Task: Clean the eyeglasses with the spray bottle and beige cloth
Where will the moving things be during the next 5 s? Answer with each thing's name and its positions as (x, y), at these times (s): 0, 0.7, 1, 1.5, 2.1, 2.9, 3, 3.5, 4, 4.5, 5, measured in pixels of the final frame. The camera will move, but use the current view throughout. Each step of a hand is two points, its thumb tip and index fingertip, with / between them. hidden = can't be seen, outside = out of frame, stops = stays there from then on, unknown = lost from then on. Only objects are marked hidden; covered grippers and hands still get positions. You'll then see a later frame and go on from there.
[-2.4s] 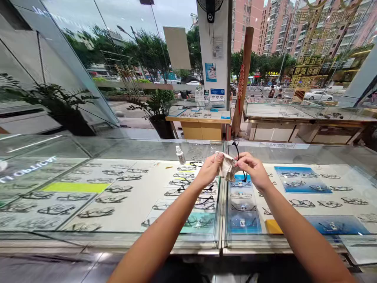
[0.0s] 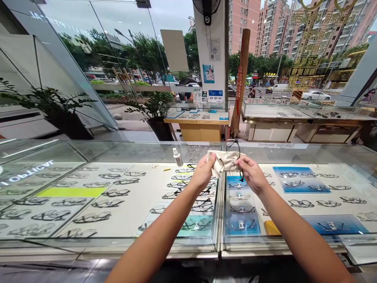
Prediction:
black-framed eyeglasses: (237, 160) (245, 155) (240, 160) (239, 163) (237, 170) (226, 154) (226, 150) (234, 115) (229, 115) (232, 113) (232, 114)
beige cloth: (224, 162) (215, 167) (207, 159) (207, 161) (204, 160) (200, 158) (200, 155) (188, 121) (182, 121) (184, 121) (187, 122)
left hand: (217, 152)/(219, 158) (224, 160)/(215, 167) (217, 152)/(215, 152) (222, 158)/(218, 153) (233, 177)/(228, 158) (223, 160)/(207, 148) (223, 156)/(206, 144) (222, 122)/(203, 103) (214, 122)/(199, 105) (213, 119)/(201, 101) (215, 122)/(202, 101)
right hand: (238, 159)/(236, 165) (247, 152)/(246, 158) (241, 158)/(242, 165) (240, 162)/(242, 168) (237, 172)/(238, 177) (235, 161)/(242, 148) (235, 157)/(243, 145) (249, 123)/(260, 104) (251, 126)/(258, 106) (255, 122)/(263, 105) (255, 123)/(266, 103)

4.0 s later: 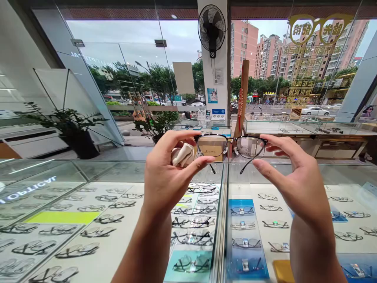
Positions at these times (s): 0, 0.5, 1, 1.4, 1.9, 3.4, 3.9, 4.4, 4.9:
black-framed eyeglasses: (230, 146) (233, 144) (234, 145) (236, 145) (238, 146) (231, 136) (227, 136) (228, 137) (230, 139)
beige cloth: (183, 155) (186, 153) (189, 154) (191, 153) (193, 152) (192, 149) (197, 148) (195, 156) (198, 155)
left hand: (215, 154)/(201, 137) (214, 150)/(203, 132) (216, 152)/(204, 132) (219, 153)/(208, 133) (221, 154)/(211, 134) (219, 145)/(203, 123) (219, 143)/(202, 120) (223, 148)/(195, 124) (222, 148)/(196, 123)
right hand: (253, 158)/(259, 137) (257, 154)/(265, 136) (257, 155)/(266, 135) (257, 155)/(267, 135) (256, 157)/(267, 136) (250, 148)/(259, 128) (244, 151)/(252, 128) (255, 141)/(256, 125) (268, 137)/(260, 128)

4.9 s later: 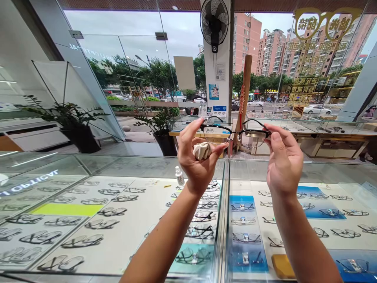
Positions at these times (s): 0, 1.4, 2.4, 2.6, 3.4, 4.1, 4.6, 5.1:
black-framed eyeglasses: (234, 134) (237, 135) (236, 137) (235, 138) (239, 151) (237, 145) (232, 150) (206, 188)
beige cloth: (202, 150) (208, 149) (206, 152) (205, 151) (217, 165) (222, 163) (191, 147) (167, 167)
left hand: (226, 144)/(200, 118) (232, 145)/(210, 120) (235, 145)/(210, 125) (234, 144)/(209, 126) (232, 142)/(231, 149) (235, 145)/(234, 158) (204, 142)/(191, 157) (173, 161)/(167, 173)
right hand: (273, 133)/(265, 124) (272, 130)/(266, 129) (265, 129)/(258, 133) (264, 129)/(257, 134) (234, 161)/(233, 139) (242, 156)/(237, 147) (236, 152)/(237, 155) (205, 187)/(206, 191)

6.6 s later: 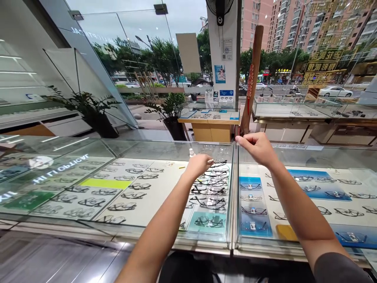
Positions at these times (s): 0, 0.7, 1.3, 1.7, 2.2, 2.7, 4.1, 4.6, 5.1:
black-framed eyeglasses: (217, 164) (247, 132) (246, 131) (246, 129) (241, 129) (245, 129) (244, 119) (249, 124) (252, 124)
beige cloth: (210, 161) (231, 133) (229, 133) (227, 133) (223, 131) (225, 131) (226, 130) (215, 127) hidden
left hand: (212, 162)/(209, 167) (249, 131)/(241, 137) (249, 135)/(241, 138) (248, 133)/(243, 136) (242, 132)/(236, 138) (245, 131)/(238, 136) (244, 127)/(239, 133) (228, 120)/(231, 120) (177, 143)/(181, 142)
right hand: (235, 137)/(254, 147) (249, 141)/(254, 145) (247, 138)/(254, 142) (248, 136)/(252, 140) (272, 118)/(269, 120) (255, 125)/(265, 120) (238, 138)/(239, 123) (241, 135)/(237, 129) (246, 130)/(240, 131)

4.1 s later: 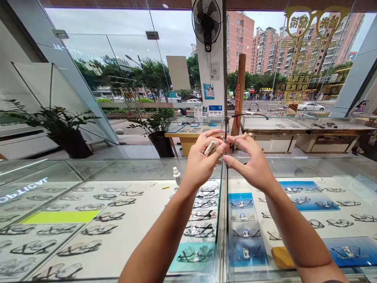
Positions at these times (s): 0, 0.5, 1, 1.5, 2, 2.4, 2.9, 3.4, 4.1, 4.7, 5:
black-framed eyeglasses: (229, 136) (234, 141) (237, 140) (237, 141) (240, 140) (247, 138) (228, 154) (223, 157) (236, 143) stops
beige cloth: (211, 148) (198, 145) hidden hidden hidden hidden hidden hidden hidden hidden hidden
small spray bottle: (177, 176) (177, 176) (177, 176) (171, 170) (166, 164) (200, 139) (203, 151) (209, 151) (214, 159) (167, 163) (158, 170)
left hand: (228, 143)/(224, 149) (212, 138)/(215, 137) (159, 161)/(164, 160) unknown
right hand: (223, 156)/(224, 139) (226, 152)/(222, 146) (231, 147)/(225, 147) (231, 148)/(226, 149) (233, 147)/(228, 148) (241, 144)/(232, 145) (222, 158)/(216, 163) (219, 163)/(214, 168) (231, 146)/(225, 149) stops

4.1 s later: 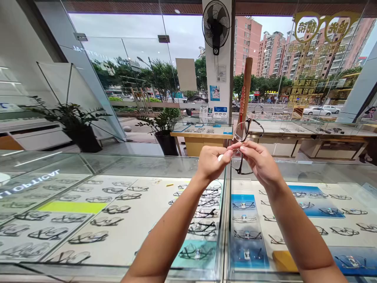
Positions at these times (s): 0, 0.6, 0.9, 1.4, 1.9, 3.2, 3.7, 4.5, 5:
beige cloth: hidden hidden hidden hidden hidden (224, 157) (228, 158) (234, 163) (236, 159)
small spray bottle: (221, 158) (176, 160) (166, 167) (176, 173) stops
left hand: (235, 148)/(220, 167) (183, 153)/(181, 164) (173, 161)/(171, 169) (182, 167)/(174, 174) unknown

